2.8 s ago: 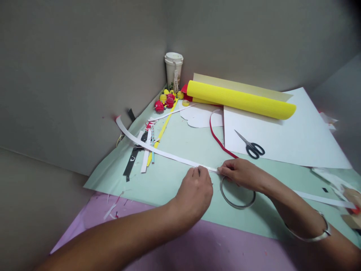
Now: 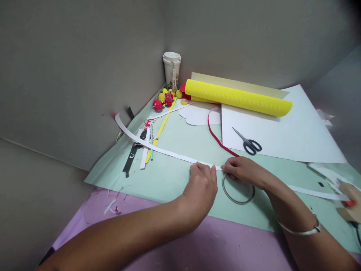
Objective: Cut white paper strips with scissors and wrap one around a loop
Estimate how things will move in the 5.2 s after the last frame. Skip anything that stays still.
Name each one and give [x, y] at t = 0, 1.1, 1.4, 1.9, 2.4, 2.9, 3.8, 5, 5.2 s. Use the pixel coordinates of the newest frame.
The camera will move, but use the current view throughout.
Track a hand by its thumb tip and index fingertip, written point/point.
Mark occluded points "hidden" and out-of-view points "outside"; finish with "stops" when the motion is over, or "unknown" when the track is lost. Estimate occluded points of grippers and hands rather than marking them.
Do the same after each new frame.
thin tape roll: [239, 188] [239, 187] [240, 188] [237, 185] [232, 185] [235, 186] [238, 188] [216, 185] [214, 182]
left hand: [207, 182]/[214, 166] [205, 181]/[210, 165] [206, 181]/[210, 166] [206, 183]/[213, 168] [207, 182]/[212, 168] [207, 182]/[213, 168] [209, 181]/[216, 167] [221, 174]/[212, 168] [218, 170]/[211, 170]
right hand: [223, 168]/[230, 175] [224, 166]/[232, 175] [224, 168]/[231, 176] [223, 166]/[228, 173] [219, 164]/[218, 170] [224, 166]/[228, 174] [223, 164]/[228, 175] [248, 149]/[248, 142] [247, 150]/[247, 142]

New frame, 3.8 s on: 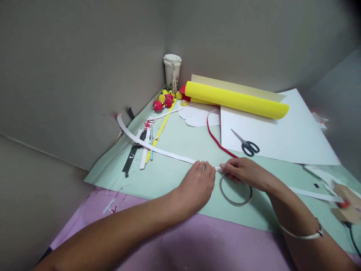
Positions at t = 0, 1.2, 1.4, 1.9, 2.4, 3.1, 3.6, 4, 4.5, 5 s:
thin tape roll: [236, 189] [215, 186] [213, 183] [211, 182] [212, 180] [211, 179] [210, 181] [210, 188] [210, 190] [211, 193]
black-handled scissors: [245, 144] [244, 143] [244, 143] [244, 143] [243, 177] [231, 192] [232, 192] [246, 153] [238, 151] [238, 151]
left hand: [208, 181]/[214, 168] [220, 174]/[211, 169] [217, 171]/[210, 171] [215, 169]/[208, 175] [214, 168]/[208, 175] [213, 167]/[208, 174] [213, 166]/[207, 175] [212, 173]/[211, 176] [213, 174]/[215, 171] [216, 180]/[217, 172]
right hand: [221, 165]/[227, 176] [246, 150]/[246, 144] [245, 151]/[245, 144] [244, 148]/[245, 143] [248, 190]/[242, 176] [237, 205]/[233, 189] [239, 203]/[234, 190] [251, 162]/[249, 154] [227, 175]/[216, 169] [225, 176]/[215, 170]

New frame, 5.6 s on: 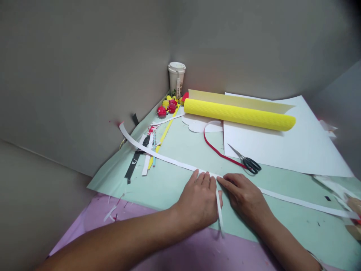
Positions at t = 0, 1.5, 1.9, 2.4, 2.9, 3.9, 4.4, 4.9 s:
thin tape roll: [220, 212] [211, 205] [211, 203] [212, 205] [215, 208] [218, 213] [221, 213] [219, 203]
long white and red paper strip: [215, 176] [223, 164] [213, 161] [198, 153] [189, 149] [193, 113] [166, 95] [171, 118]
left hand: [220, 193]/[216, 178] [220, 195]/[220, 197] [218, 193]/[220, 194] [218, 195]/[219, 195] [218, 196]/[221, 196] [218, 198]/[221, 197] [220, 196]/[229, 186] [216, 194]/[224, 187]
right hand: [228, 186]/[218, 179] [231, 170]/[227, 160] [214, 165]/[213, 162] [197, 157]/[199, 153] [186, 152]/[191, 148] [189, 98]/[194, 98] [158, 73]/[161, 72] [204, 141]/[204, 136]

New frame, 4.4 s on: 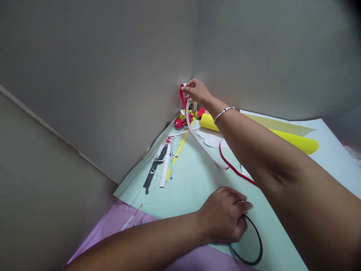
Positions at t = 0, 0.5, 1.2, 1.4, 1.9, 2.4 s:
thin tape roll: [246, 239] [241, 226] [237, 225] stops
long white and red paper strip: [187, 109] [192, 131] [202, 140] [200, 141] [209, 138] [210, 138]
shorter red and white paper strip: [227, 163] [227, 163] [227, 170] [231, 161] [250, 164] [233, 186]
left hand: [244, 219]/[253, 208] [238, 215]/[246, 209] [206, 172]/[206, 171] [207, 167]/[207, 168] [220, 183]/[227, 184] [219, 192]/[222, 191]
right hand: [183, 90]/[186, 89] [224, 156]/[224, 151] [240, 191]/[237, 188] [248, 188]/[246, 187] [254, 190]/[249, 186] [251, 191]/[237, 178]

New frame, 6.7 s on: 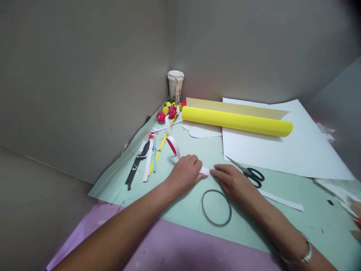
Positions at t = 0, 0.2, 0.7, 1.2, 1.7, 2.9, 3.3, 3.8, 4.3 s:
long white and red paper strip: [172, 145] [167, 150] [145, 172] [137, 165] [141, 153] [143, 154] stops
shorter red and white paper strip: [265, 194] [270, 191] [260, 181] [269, 182] [262, 180] [264, 180] [267, 189] stops
left hand: [206, 177]/[199, 170] [203, 175]/[196, 169] [200, 167]/[196, 171] [199, 171]/[191, 179] [202, 175]/[197, 174] [201, 181]/[200, 183] [201, 191]/[206, 186] [202, 195]/[207, 181] [202, 196]/[207, 181]
right hand: [219, 177]/[211, 171] [228, 178]/[219, 177] [219, 179]/[212, 170] [230, 177]/[228, 180] [216, 184]/[207, 179] [219, 188]/[208, 181] stops

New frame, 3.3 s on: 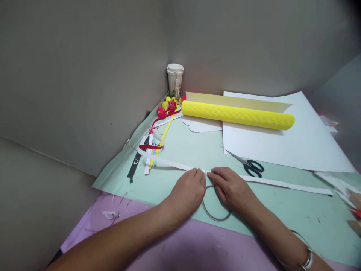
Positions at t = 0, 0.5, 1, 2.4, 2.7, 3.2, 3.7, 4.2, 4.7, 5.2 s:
thin tape roll: [217, 202] [217, 202] [217, 202] [217, 202] [217, 202] [217, 201] [230, 185] [237, 198] [227, 189] [221, 187]
shorter red and white paper strip: [264, 181] [266, 181] [265, 181] [266, 182] [266, 182] [267, 182] [282, 185] [277, 184] [276, 183] [266, 181]
left hand: [200, 183]/[204, 179] [201, 188]/[206, 175] [200, 188]/[205, 174] [201, 188]/[206, 174] [201, 187]/[206, 174] [200, 187]/[206, 175] [199, 187]/[206, 175] [199, 188]/[206, 175] [199, 188]/[205, 176] [202, 190]/[206, 178]
right hand: [218, 182]/[207, 175] [218, 182]/[206, 176] [217, 181]/[206, 177] [226, 174]/[216, 170] [220, 179]/[209, 175] [216, 186]/[212, 186] [229, 168]/[225, 169] [223, 177]/[224, 189] [216, 170]/[216, 178] [205, 165]/[209, 174]

